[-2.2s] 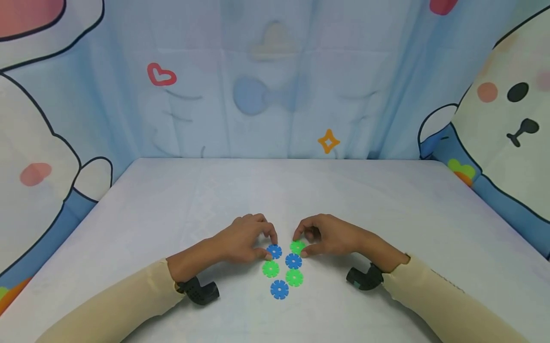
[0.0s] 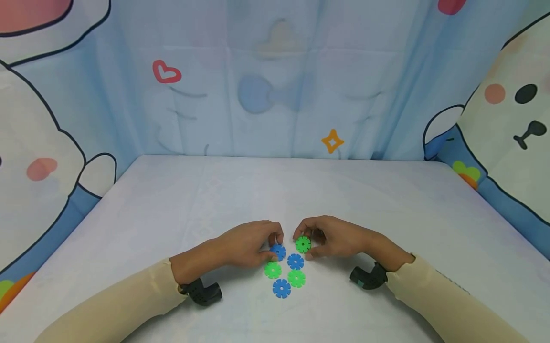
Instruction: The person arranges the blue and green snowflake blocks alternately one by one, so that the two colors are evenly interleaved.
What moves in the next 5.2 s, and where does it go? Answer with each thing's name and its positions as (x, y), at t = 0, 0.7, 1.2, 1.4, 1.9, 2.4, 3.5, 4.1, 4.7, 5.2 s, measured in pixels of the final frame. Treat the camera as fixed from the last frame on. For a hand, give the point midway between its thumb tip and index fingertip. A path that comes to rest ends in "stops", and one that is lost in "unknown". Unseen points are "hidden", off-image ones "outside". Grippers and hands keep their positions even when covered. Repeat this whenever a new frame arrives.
blue snowflake block: (278, 252) (277, 252) (278, 253) (278, 252) (276, 248) (278, 247) (256, 198) (251, 203) (252, 214) (252, 215)
green snowflake block: (302, 244) (302, 243) (303, 243) (303, 243) (303, 244) (302, 239) (272, 194) (267, 199) (267, 212) (267, 214)
left hand: (294, 249) (296, 250) (294, 252) (294, 252) (294, 247) (294, 244) (273, 198) (269, 201) (269, 212) (269, 213)
right hand: (314, 247) (314, 244) (314, 244) (314, 246) (316, 245) (315, 238) (287, 193) (283, 197) (282, 209) (282, 211)

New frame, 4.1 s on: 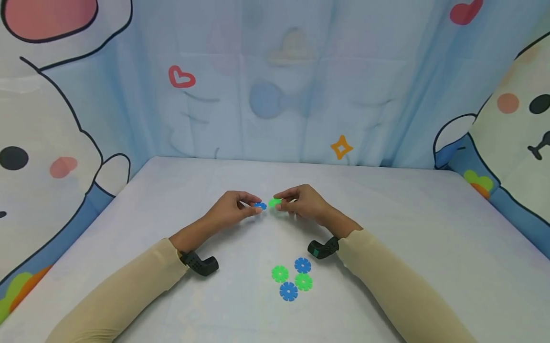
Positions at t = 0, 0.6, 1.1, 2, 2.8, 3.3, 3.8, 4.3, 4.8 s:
blue snowflake block: (260, 206) (260, 217) stops
green snowflake block: (275, 203) (274, 215) stops
left hand: (277, 205) (277, 216) stops
right hand: (290, 202) (290, 213) (289, 216) (289, 217) (289, 218) (288, 218) (290, 217) (290, 217) (301, 202)

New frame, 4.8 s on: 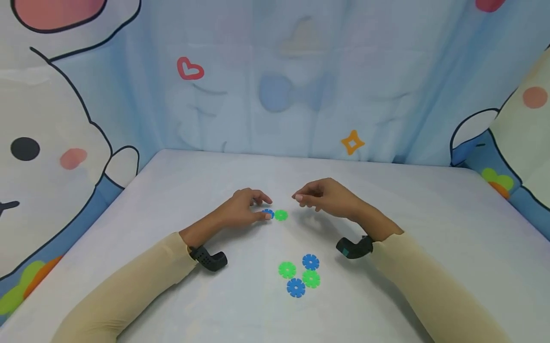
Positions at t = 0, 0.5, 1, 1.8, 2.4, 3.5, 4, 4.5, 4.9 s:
left hand: (286, 210) (295, 210) stops
right hand: (310, 198) (330, 228) (329, 239) (327, 247) (325, 252) (324, 259) stops

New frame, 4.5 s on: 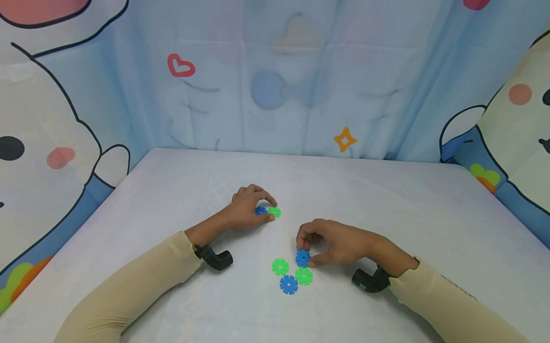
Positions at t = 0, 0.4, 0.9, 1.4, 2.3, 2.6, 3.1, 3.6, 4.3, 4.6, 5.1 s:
blue snowflake block: (302, 257) (303, 258) (302, 259) (302, 259) (301, 256) (300, 247) (296, 225) (292, 209) stops
right hand: (318, 256) (318, 256) (315, 259) (315, 259) (314, 257) (312, 247) (309, 224) (305, 208) stops

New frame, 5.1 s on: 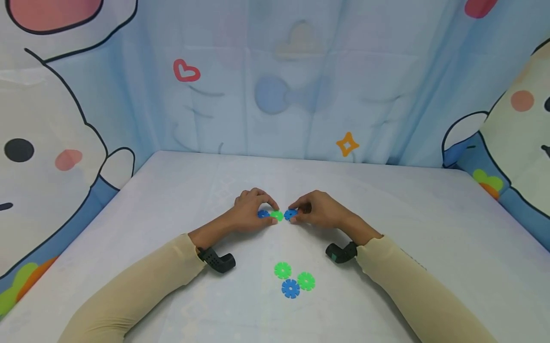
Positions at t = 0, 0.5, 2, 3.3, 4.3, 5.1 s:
left hand: (292, 214) (292, 214) (293, 214) (293, 214) (303, 215) (305, 215)
right hand: (305, 214) (305, 214) (305, 215) (313, 222) (315, 266) (317, 267)

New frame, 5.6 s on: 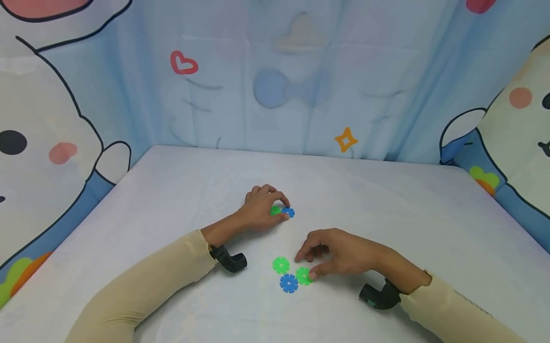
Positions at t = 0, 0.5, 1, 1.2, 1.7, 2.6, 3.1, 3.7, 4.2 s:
green snowflake block: (304, 275) (304, 275) (303, 275) (304, 275) (305, 274) (304, 272) (304, 274) (305, 275) (308, 261)

